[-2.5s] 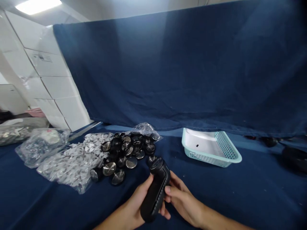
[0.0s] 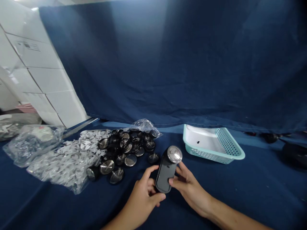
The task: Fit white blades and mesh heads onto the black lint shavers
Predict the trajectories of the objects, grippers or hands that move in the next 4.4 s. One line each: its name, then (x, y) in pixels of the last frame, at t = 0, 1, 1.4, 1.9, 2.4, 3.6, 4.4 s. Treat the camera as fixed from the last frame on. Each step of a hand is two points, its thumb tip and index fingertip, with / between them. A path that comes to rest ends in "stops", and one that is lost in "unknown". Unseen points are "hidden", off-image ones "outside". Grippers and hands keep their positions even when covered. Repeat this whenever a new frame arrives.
black lint shaver with silver mesh head: (168, 169) (162, 169) (164, 171) (167, 174) (164, 178) (163, 184) (163, 186)
left hand: (165, 197)/(160, 168) (162, 183)/(164, 179) (162, 182)/(165, 181) (163, 185)/(165, 186) (159, 176)/(161, 192) (156, 178)/(151, 189) (154, 172)/(154, 168)
right hand: (171, 180)/(170, 158) (167, 190)/(165, 164) (168, 181)/(166, 166) (170, 176)/(168, 169) (172, 174)/(169, 174) (172, 182)/(165, 167) (169, 172)/(166, 180)

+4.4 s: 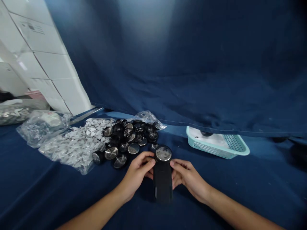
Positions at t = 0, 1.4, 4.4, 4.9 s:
black lint shaver with silver mesh head: (163, 174) (148, 164) (139, 153) (120, 134)
black lint shaver without mesh head: (206, 133) (203, 132) (171, 173) (171, 173)
left hand: (156, 160)/(156, 157) (150, 154)/(157, 156) (138, 156)/(139, 141) (118, 133)/(129, 137)
right hand: (171, 161)/(167, 168) (203, 131)/(206, 130) (186, 176)/(182, 173) unknown

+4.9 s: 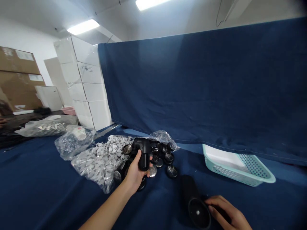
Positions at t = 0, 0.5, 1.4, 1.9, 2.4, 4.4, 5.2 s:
black lint shaver with silver mesh head: (143, 152) (144, 152) (149, 153) (153, 155) (155, 156) (157, 164) (154, 167)
left hand: (142, 151)/(150, 155) (145, 152)/(148, 153) (150, 158)/(148, 150) (157, 167)/(155, 153) (159, 174)/(155, 153) (152, 159)/(156, 155) (146, 159)/(161, 165)

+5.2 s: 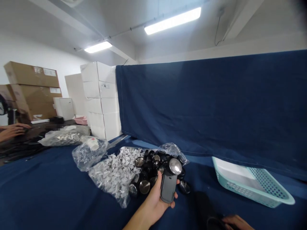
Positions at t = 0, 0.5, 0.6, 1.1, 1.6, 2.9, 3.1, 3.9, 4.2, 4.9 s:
black lint shaver with silver mesh head: (170, 180) (171, 180) (169, 178) (165, 173) (160, 171) (149, 167) (148, 169) (148, 172) (149, 172) (154, 176)
left hand: (162, 171)/(176, 178) (165, 176)/(172, 176) (166, 179)/(169, 175) (167, 185)/(163, 171) (160, 173)/(161, 175) (146, 163)/(154, 160) (146, 163)/(154, 160) (146, 164)/(155, 163) (147, 164)/(157, 164) (151, 165)/(163, 172)

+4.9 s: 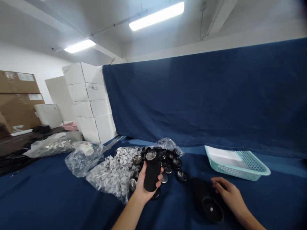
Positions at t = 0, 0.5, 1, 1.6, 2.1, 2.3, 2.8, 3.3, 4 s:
black lint shaver with silver mesh head: (152, 171) (158, 171) (154, 169) (158, 170) (159, 173) (159, 173) (159, 170) (157, 165) (157, 169)
left hand: (148, 161)/(160, 166) (154, 162)/(165, 168) (147, 161)/(159, 165) (154, 163)/(161, 170) (155, 165)/(163, 168) (154, 166)/(163, 167) (155, 162)/(165, 165) (156, 166)/(157, 166) (161, 170)/(156, 169)

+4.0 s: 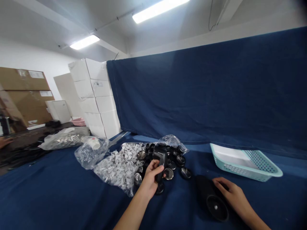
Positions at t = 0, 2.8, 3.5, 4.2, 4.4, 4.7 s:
black lint shaver with silver mesh head: (160, 165) (61, 163) stops
left hand: (164, 166)/(160, 164) (104, 165)/(103, 159) (176, 180)/(173, 166) (175, 167)/(175, 165) (180, 168)/(180, 168) (184, 173)/(187, 176)

